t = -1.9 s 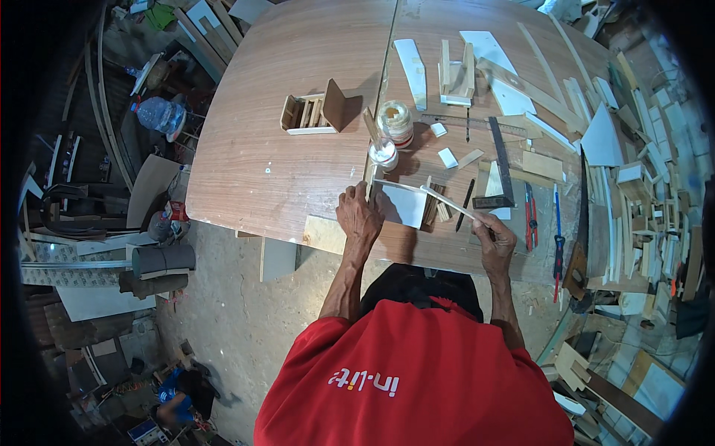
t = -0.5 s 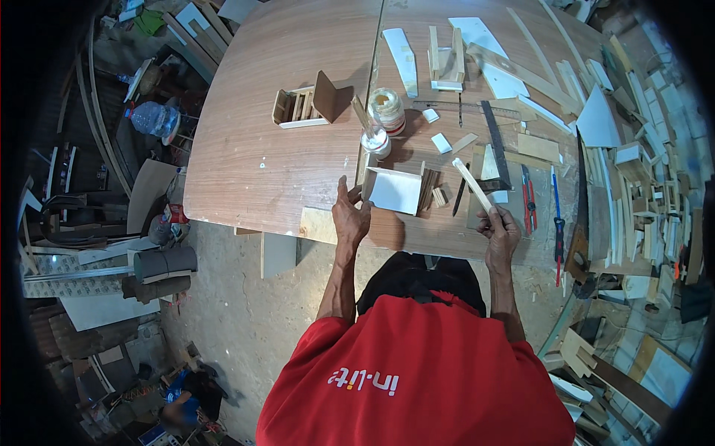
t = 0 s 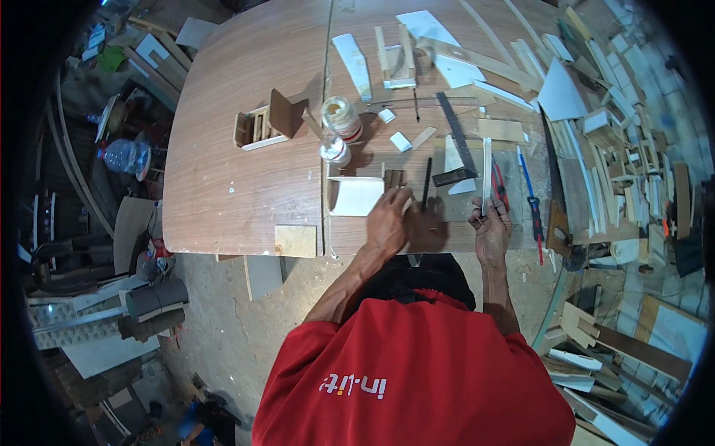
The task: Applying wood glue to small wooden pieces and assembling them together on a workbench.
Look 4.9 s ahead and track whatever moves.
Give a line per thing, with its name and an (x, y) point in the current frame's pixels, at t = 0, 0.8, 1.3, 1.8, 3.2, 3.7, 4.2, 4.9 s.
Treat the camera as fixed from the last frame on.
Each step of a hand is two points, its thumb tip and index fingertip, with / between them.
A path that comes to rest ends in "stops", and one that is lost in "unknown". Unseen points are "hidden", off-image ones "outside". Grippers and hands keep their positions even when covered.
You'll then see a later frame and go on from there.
wooden glue spreader stick: (487, 175) (516, 182) (477, 176) (477, 176) (470, 170) stops
small white-faced wood piece: (461, 187) (465, 195) (344, 201) hidden hidden hidden hidden (371, 207)
left hand: (408, 207)/(409, 191) (454, 203)/(451, 194) (344, 208)/(337, 206) (333, 203)/(327, 203) (339, 204)/(331, 195) (338, 203)/(334, 200) (375, 202)/(369, 200) (377, 200)/(373, 198)
right hand: (491, 202)/(487, 195) (514, 206)/(510, 205) (484, 199)/(482, 199) (483, 199)/(482, 199) (478, 193)/(476, 193) stops

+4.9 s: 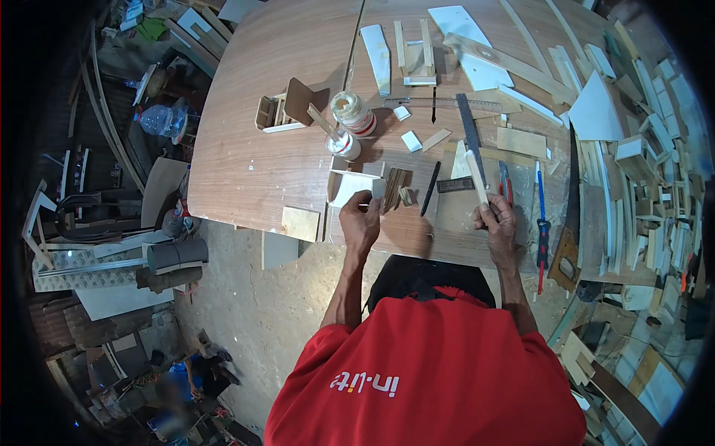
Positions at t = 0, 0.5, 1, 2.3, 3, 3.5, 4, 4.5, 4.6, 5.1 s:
wooden glue spreader stick: (478, 181) (437, 196) (433, 189) (387, 160) (352, 130) (368, 159) (378, 177) (389, 177) (382, 184) (399, 182)
small white-faced wood piece: (364, 205) (395, 184) (397, 186) (359, 185) (336, 198) (336, 170) (346, 170) (355, 173) (356, 176) (368, 177)
left hand: (378, 197)/(375, 195) (387, 184)/(394, 182) (388, 187)/(396, 186) (353, 186)/(358, 186) (332, 200)/(335, 198) (332, 181)/(329, 178) (344, 181)/(339, 174) (352, 183)/(348, 178) (353, 183)/(349, 177) (360, 185)/(358, 178)
right hand: (483, 205)/(481, 203) (449, 209)/(446, 202) (446, 205)/(447, 199) (410, 170)/(410, 165) (364, 135)/(368, 136) (396, 162)/(397, 172) (400, 191)/(400, 184) (409, 198)/(407, 189) (406, 203)/(404, 195) (421, 203)/(421, 194)

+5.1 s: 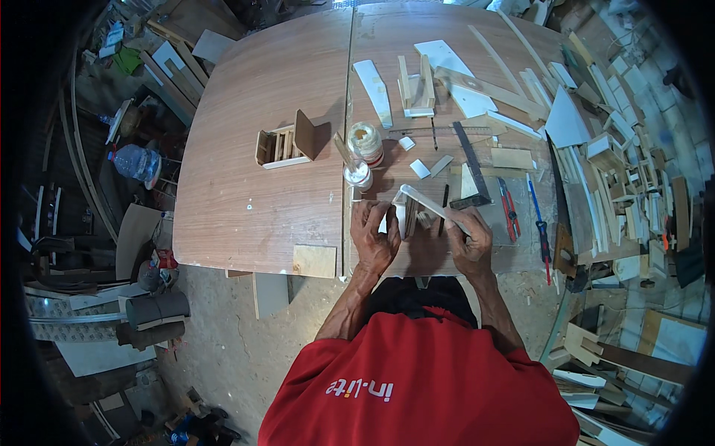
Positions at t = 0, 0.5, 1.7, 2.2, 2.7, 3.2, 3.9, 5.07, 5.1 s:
wooden glue spreader stick: (430, 204) (436, 212) (443, 223) (448, 209) (441, 212) (433, 214) (436, 215) (364, 164) (366, 165)
small white-faced wood piece: (399, 202) (402, 203) (408, 209) (406, 207) (404, 202) (407, 200) (395, 200) (346, 220) (346, 220)
left hand: (389, 211)/(390, 203) (397, 218)/(399, 208) (400, 211)/(406, 209) (398, 210)/(402, 209) (396, 203)/(398, 210) (398, 201)/(402, 208) (388, 204)/(388, 209) (340, 225)/(340, 227) (339, 224)/(340, 227)
right hand: (453, 220)/(452, 212) (455, 231)/(453, 222) (461, 232)/(457, 221) (467, 223)/(461, 214) (461, 224)/(453, 216) (443, 225)/(438, 213) (460, 223)/(454, 213) (374, 162)/(376, 164) (377, 160)/(379, 162)

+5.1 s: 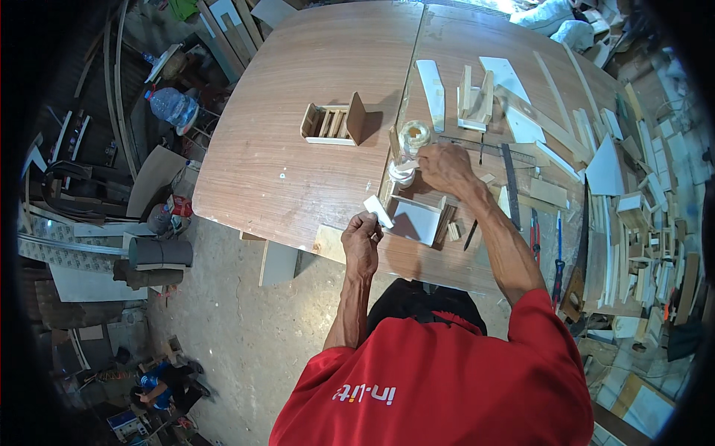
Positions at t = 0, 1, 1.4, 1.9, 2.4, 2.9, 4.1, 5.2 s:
wooden glue spreader stick: (411, 164) (445, 206) (451, 208) (461, 192) (472, 219) (484, 207) (477, 207) (457, 199)
small white-faced wood piece: (379, 212) (408, 193) (415, 195) (429, 204) (422, 196) (434, 202) (440, 200) (409, 205)
left hand: (372, 215)/(371, 217) (400, 195)/(406, 197) (406, 197)/(410, 200) (419, 203)/(422, 208) (414, 198)/(416, 203) (427, 206)/(428, 208) (432, 211)/(431, 207) (404, 209)/(403, 208)
right hand: (423, 161)/(424, 164) (467, 217)/(461, 210) (472, 219)/(467, 213) (477, 206)/(474, 197) (490, 231)/(485, 224) (500, 227)/(498, 216) (491, 227)/(489, 218) (473, 211)/(472, 208)

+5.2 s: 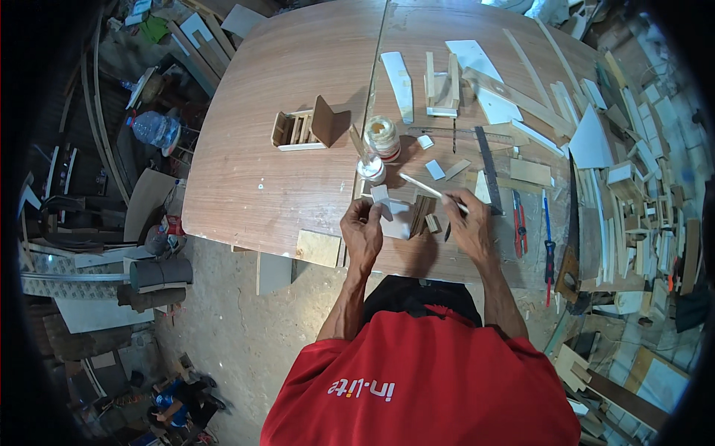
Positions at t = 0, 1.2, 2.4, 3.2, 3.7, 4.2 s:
wooden glue spreader stick: (428, 190) (383, 128) stops
small white-faced wood piece: (382, 201) (390, 217) hidden (396, 228) stops
left hand: (378, 206)/(377, 205) (388, 226)/(384, 219) (408, 224)/(403, 221) (407, 234)/(395, 221) (406, 240)/(398, 235) (404, 239)/(399, 237)
right hand: (446, 200)/(445, 197) (399, 145)/(409, 126) (426, 207)/(421, 192) (422, 201)/(416, 188) stops

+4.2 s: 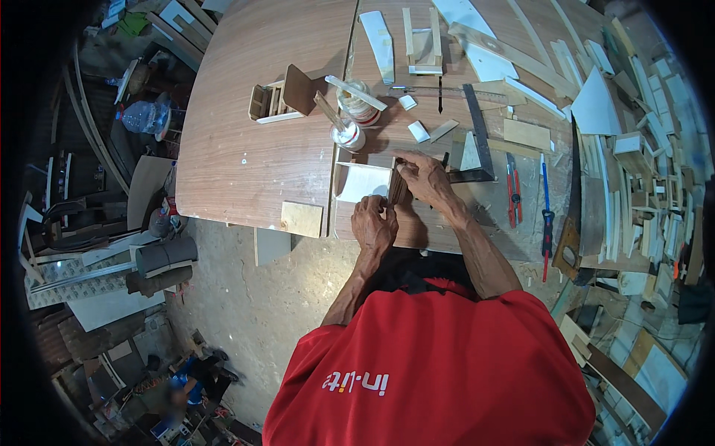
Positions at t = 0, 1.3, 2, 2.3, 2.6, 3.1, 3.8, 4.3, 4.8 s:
left hand: (389, 206)/(383, 204) (348, 218)/(324, 191) (363, 187)/(363, 166) (382, 180)/(383, 164) (384, 176)/(384, 167) (384, 176)/(382, 170) (382, 175)/(378, 167) (376, 175)/(376, 166) (374, 177)/(376, 168)
right hand: (406, 169)/(396, 154) (415, 190)/(415, 165) (397, 192)/(405, 177) (396, 192)/(403, 182) (397, 190)/(401, 183) (395, 189)/(400, 183) (394, 189)/(402, 180) (395, 198)/(403, 194) (396, 197)/(402, 195)

